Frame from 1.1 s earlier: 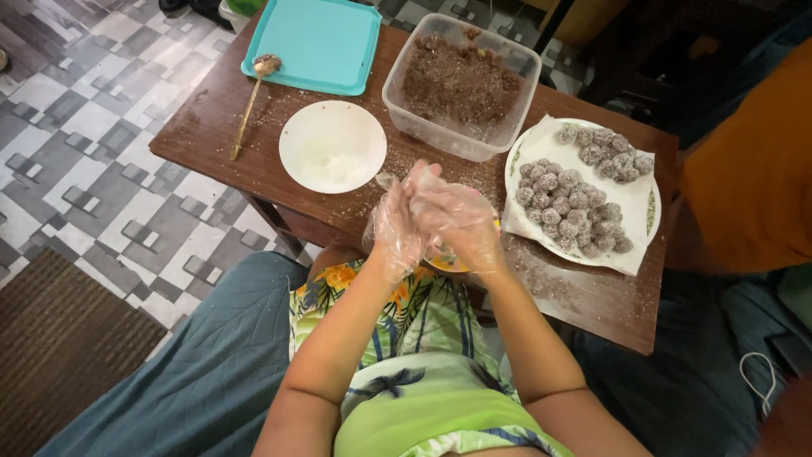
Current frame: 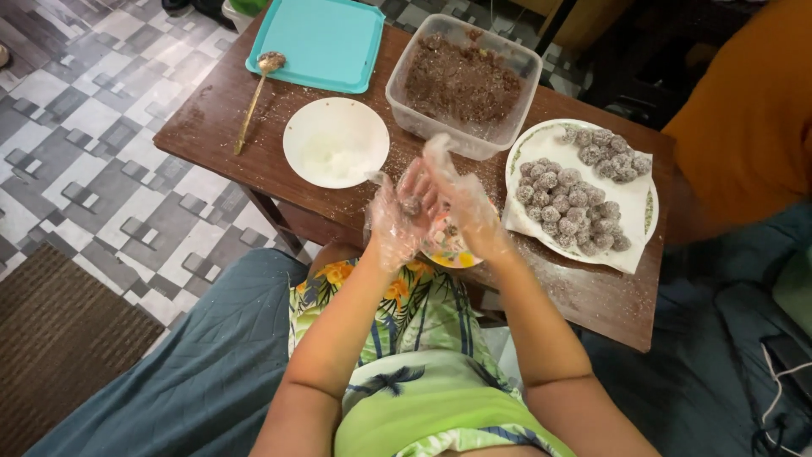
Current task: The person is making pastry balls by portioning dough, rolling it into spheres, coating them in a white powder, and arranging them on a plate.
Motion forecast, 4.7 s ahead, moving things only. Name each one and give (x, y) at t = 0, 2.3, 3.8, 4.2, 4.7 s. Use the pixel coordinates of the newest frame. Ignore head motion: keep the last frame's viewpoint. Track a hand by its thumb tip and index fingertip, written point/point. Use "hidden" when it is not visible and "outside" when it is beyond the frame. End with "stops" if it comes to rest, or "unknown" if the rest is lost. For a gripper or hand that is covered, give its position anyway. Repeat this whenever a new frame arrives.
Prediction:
small brown dough ball: (411, 204) hidden (326, 150) (328, 153) (332, 156)
left hand: (376, 166)/(418, 156) (378, 175)/(409, 161) (265, 140)/(276, 105) stops
right hand: (424, 199)/(403, 176) (416, 229)/(405, 208) (355, 171)/(358, 160) (331, 127)/(332, 126) (338, 178)/(325, 148)

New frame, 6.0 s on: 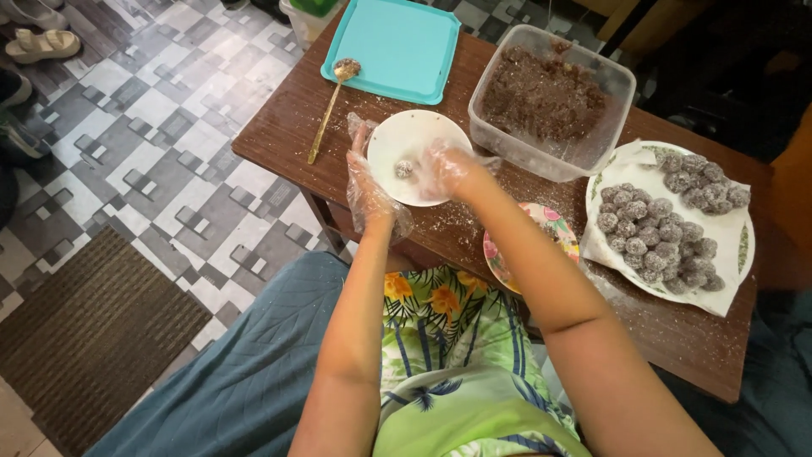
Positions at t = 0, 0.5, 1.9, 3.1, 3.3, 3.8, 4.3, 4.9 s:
small brown dough ball: (405, 169) (395, 160) (415, 168) (419, 177) (419, 177) (417, 177) (399, 166) (399, 164)
right hand: (415, 196)/(413, 178) (388, 178)/(382, 173) (435, 183)/(413, 168) (423, 155)/(422, 148) (431, 144)/(425, 145) (423, 184)/(421, 170) (411, 180)/(413, 167) (399, 179)/(389, 165)

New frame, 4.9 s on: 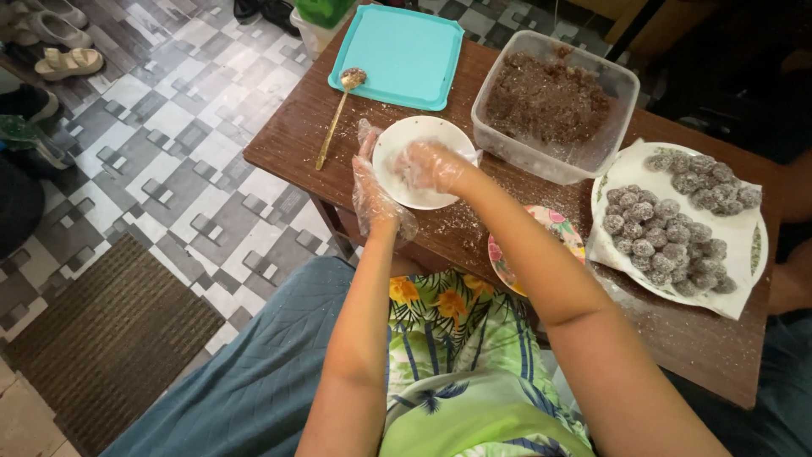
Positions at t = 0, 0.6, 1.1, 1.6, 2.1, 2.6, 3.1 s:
small brown dough ball: (403, 169) (429, 185) (426, 179) (416, 178) (411, 170) (409, 169) hidden
right hand: (404, 184)/(393, 170) (410, 174)/(405, 163) (431, 193)/(428, 176) (422, 161)/(414, 159) (408, 173)/(397, 163) (414, 155)/(422, 154) (397, 172)/(396, 173)

